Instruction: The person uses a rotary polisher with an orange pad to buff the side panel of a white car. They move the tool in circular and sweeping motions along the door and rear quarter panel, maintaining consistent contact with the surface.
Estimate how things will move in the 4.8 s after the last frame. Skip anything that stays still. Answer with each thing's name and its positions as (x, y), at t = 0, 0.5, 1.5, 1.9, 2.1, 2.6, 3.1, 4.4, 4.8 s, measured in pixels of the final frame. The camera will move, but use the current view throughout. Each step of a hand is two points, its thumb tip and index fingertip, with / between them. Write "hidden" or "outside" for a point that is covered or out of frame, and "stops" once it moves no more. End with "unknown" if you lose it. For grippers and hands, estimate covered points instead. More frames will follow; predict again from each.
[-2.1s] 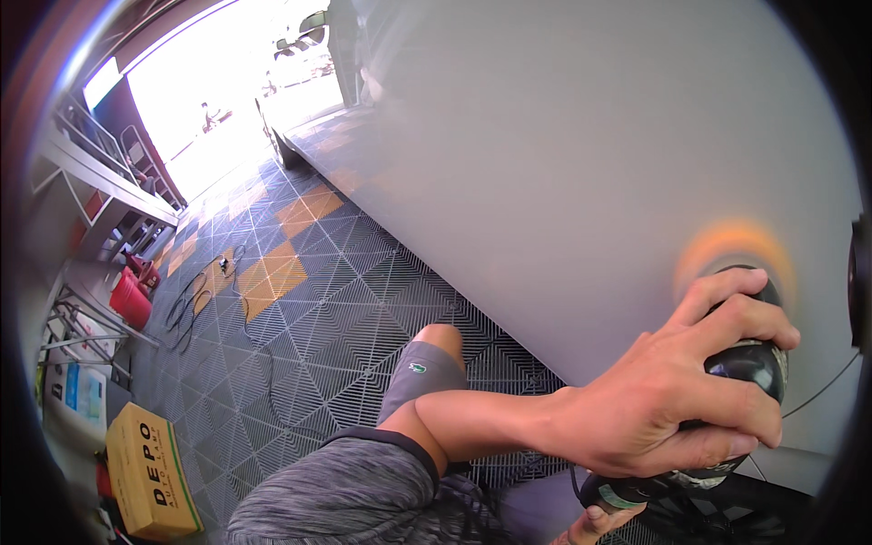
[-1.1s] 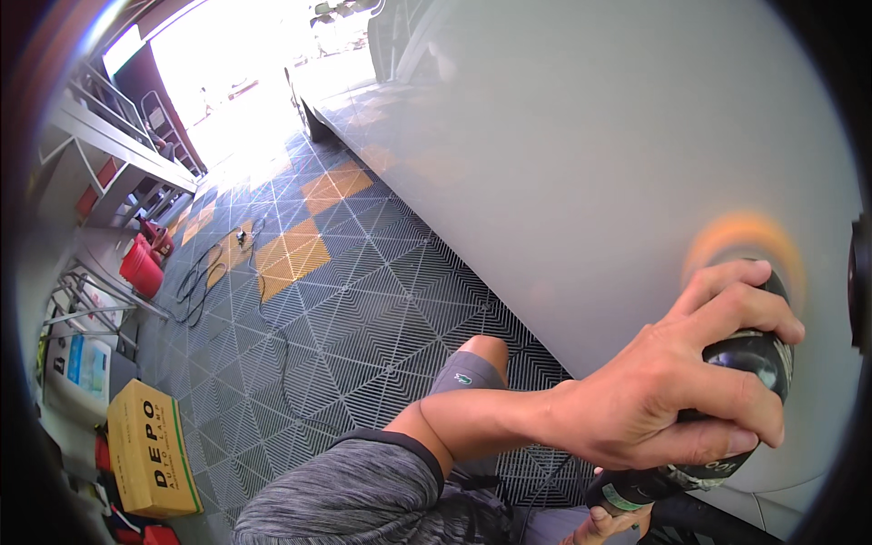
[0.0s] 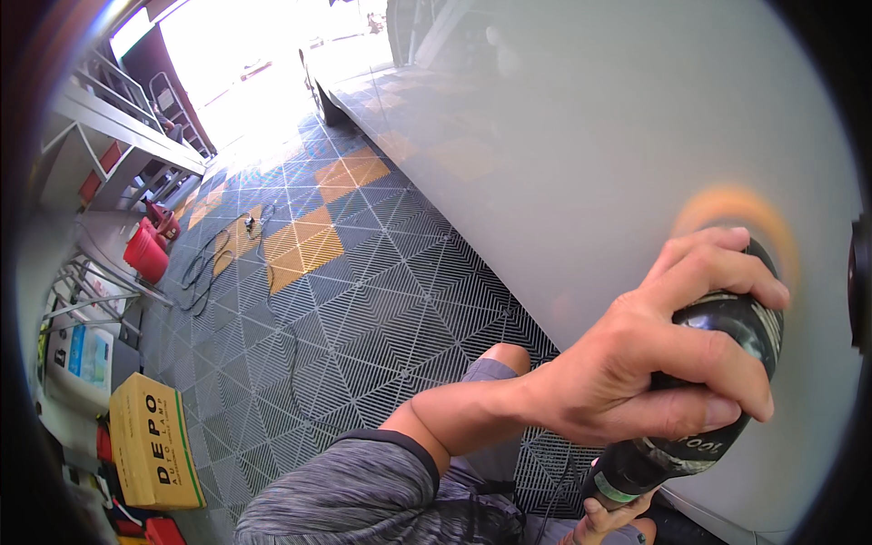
black rotary polisher with orange pad: (702, 392) (651, 365) (560, 267) (523, 241) (514, 220) (480, 182) (459, 193) (505, 275) (522, 293)
left hand: (711, 430)/(733, 419) (670, 370)/(691, 344) (464, 132)/(498, 79) (415, 110)/(457, 74) (401, 102)/(456, 66) (373, 67)/(399, 38) (370, 98)/(389, 72) (418, 169)/(436, 144) (432, 182)/(454, 154)
right hand: (575, 507)/(644, 479) (555, 484)/(646, 447) (524, 436)/(591, 389) (515, 410)/(572, 356) (507, 395)/(567, 335) (487, 351)/(546, 278) (475, 342)/(517, 277) (508, 407)/(550, 361) (519, 418)/(564, 376)

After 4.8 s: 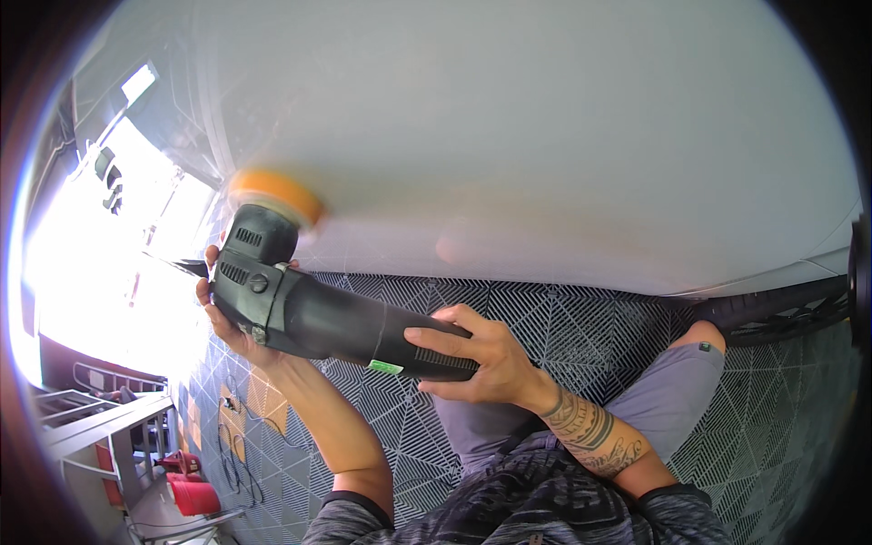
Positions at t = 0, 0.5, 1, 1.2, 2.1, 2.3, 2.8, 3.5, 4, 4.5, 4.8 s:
black rotary polisher with orange pad: (311, 313) (259, 297) (297, 310) (309, 313) (376, 323) (396, 328) (439, 335) (501, 343) (569, 351) (631, 356) (651, 358)
left hand: (207, 311)/(199, 284) (164, 292)/(160, 263) (204, 305)/(199, 282) (207, 308)/(204, 285) (239, 306)/(241, 276) (250, 320)/(253, 288) (304, 338)/(277, 303) (353, 348)/(344, 253) (468, 391)/(423, 273) (612, 415)/(621, 402) (656, 419)/(668, 398)
right hand: (427, 384)/(407, 331) (373, 375)/(344, 309) (408, 380)/(382, 323) (424, 383)/(401, 326) (492, 392)/(484, 334) (504, 397)/(501, 335) (531, 397)/(536, 335) (566, 403)/(580, 339) (601, 404)/(619, 345) (635, 408)/(658, 347) (647, 412)/(669, 349)

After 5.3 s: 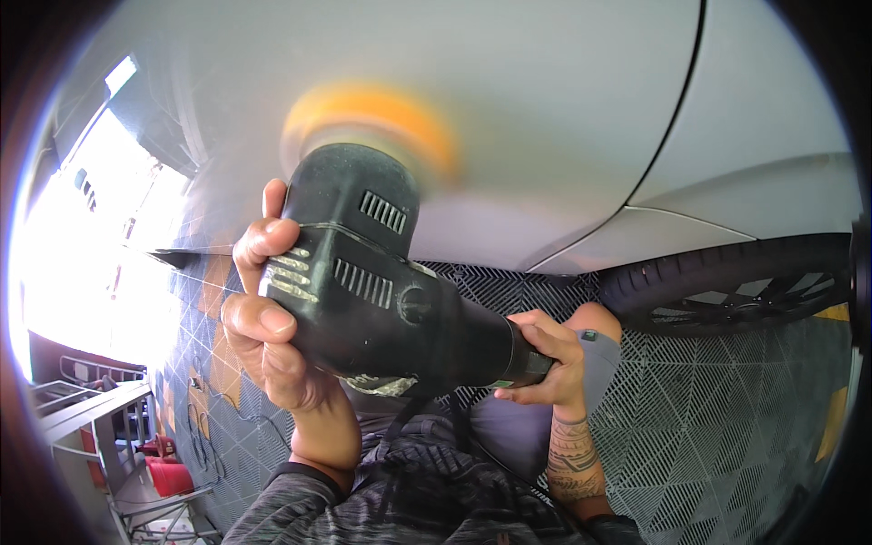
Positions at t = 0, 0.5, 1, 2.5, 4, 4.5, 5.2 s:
black rotary polisher with orange pad: (416, 324) (472, 330) (542, 337) (534, 331) (386, 316) (339, 311) (294, 300)
left hand: (280, 349)/(263, 316) (338, 388)/(310, 308) (500, 460)/(496, 345) (430, 400)/(462, 364) (255, 334)/(284, 316) (238, 311)/(245, 302) (208, 303)/(220, 267)
right hand: (495, 398)/(515, 326) (525, 401)/(550, 330) (555, 411)/(591, 328) (585, 422)/(608, 331) (480, 406)/(495, 315) (437, 391)/(444, 316) (400, 373)/(399, 299)

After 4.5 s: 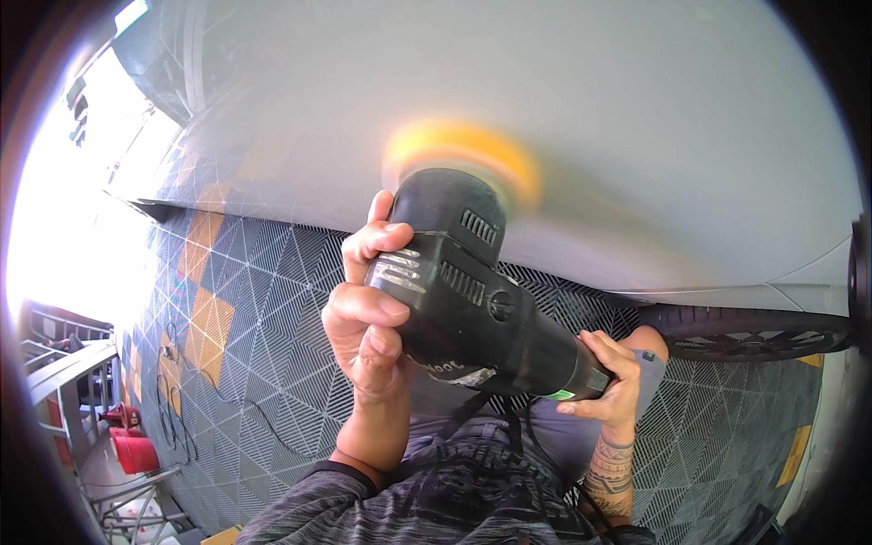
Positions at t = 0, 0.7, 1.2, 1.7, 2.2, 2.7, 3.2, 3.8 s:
black rotary polisher with orange pad: (497, 330) (425, 309) (366, 290) (312, 278) (290, 270) (259, 262) (229, 252) (248, 261)
left hand: (380, 333)/(393, 319) (295, 309)/(309, 247) (237, 286)/(255, 232) (199, 269)/(204, 227) (183, 264)/(191, 224) (169, 253)/(175, 222) (153, 244)/(159, 217) (185, 253)/(190, 231)
right hand: (554, 409)/(576, 335) (519, 391)/(534, 314) (481, 377)/(490, 296) (429, 364)/(432, 280) (399, 359)/(403, 272) (356, 341)/(354, 256) (310, 323)/(303, 245) (312, 326)/(311, 261)

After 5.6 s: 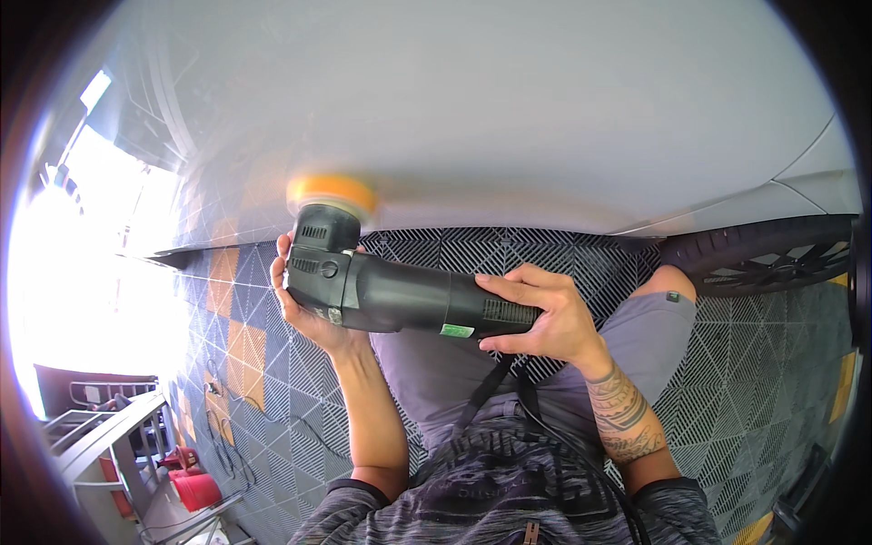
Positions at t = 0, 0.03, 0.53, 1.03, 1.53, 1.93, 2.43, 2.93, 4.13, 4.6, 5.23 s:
black rotary polisher with orange pad: (381, 290) (387, 290) (441, 291) (508, 292) (558, 292) (602, 298) (670, 306) (679, 309) (562, 291) (535, 293) (453, 295)
left hand: (277, 292)/(279, 259) (280, 292)/(282, 256) (326, 303)/(341, 254) (398, 306)/(393, 239) (479, 316)/(430, 235) (546, 328)/(471, 236) (665, 347)/(555, 235) (647, 334)/(584, 252) (481, 320)/(453, 236) (423, 330)/(411, 241) (336, 319)/(337, 239)
right hand: (490, 344)/(482, 279) (493, 344)/(486, 280) (551, 336)/(550, 275) (607, 334)/(611, 269) (645, 334)/(652, 271) (681, 336)/(690, 270) (733, 360)/(742, 283) (738, 357)/(741, 287) (673, 339)/(667, 262) (663, 336)/(656, 254) (609, 342)/(600, 252)

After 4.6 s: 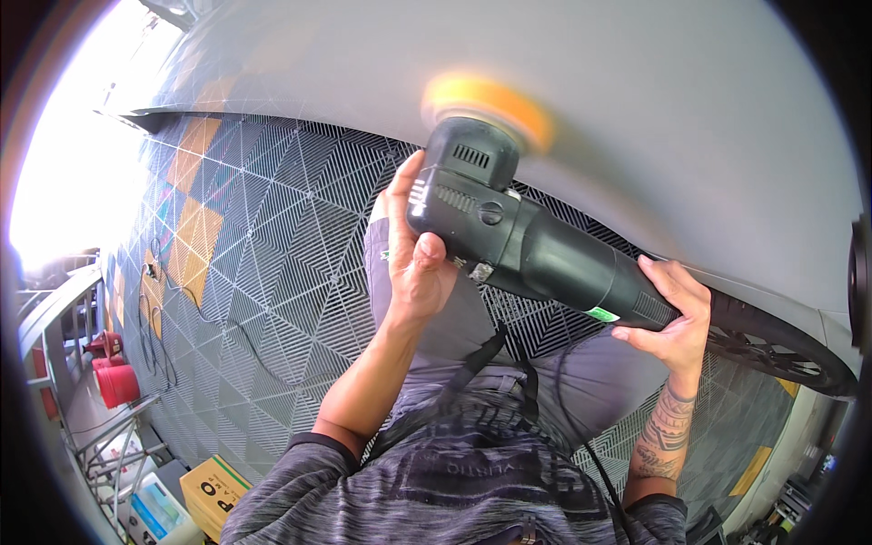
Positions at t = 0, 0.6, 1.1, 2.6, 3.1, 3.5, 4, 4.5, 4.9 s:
black rotary polisher with orange pad: (527, 245) (454, 218) (441, 199) (282, 145) (294, 152) (304, 154) (325, 158) (344, 162) (367, 169)
left hand: (420, 240)/(423, 156) (334, 202)/(350, 129) (285, 181)/(327, 125) (209, 146)/(255, 113) (232, 147)/(274, 120) (241, 146)/(281, 120) (255, 148)/(295, 123) (269, 152)/(306, 129) (286, 155)/(322, 134)
right hand: (620, 331)/(640, 257) (575, 316)/(597, 232) (570, 309)/(600, 215) (377, 206)/(350, 143) (375, 207)/(352, 148) (385, 215)/(365, 155) (415, 221)/(393, 159) (444, 229)/(423, 166) (471, 237)/(452, 175)

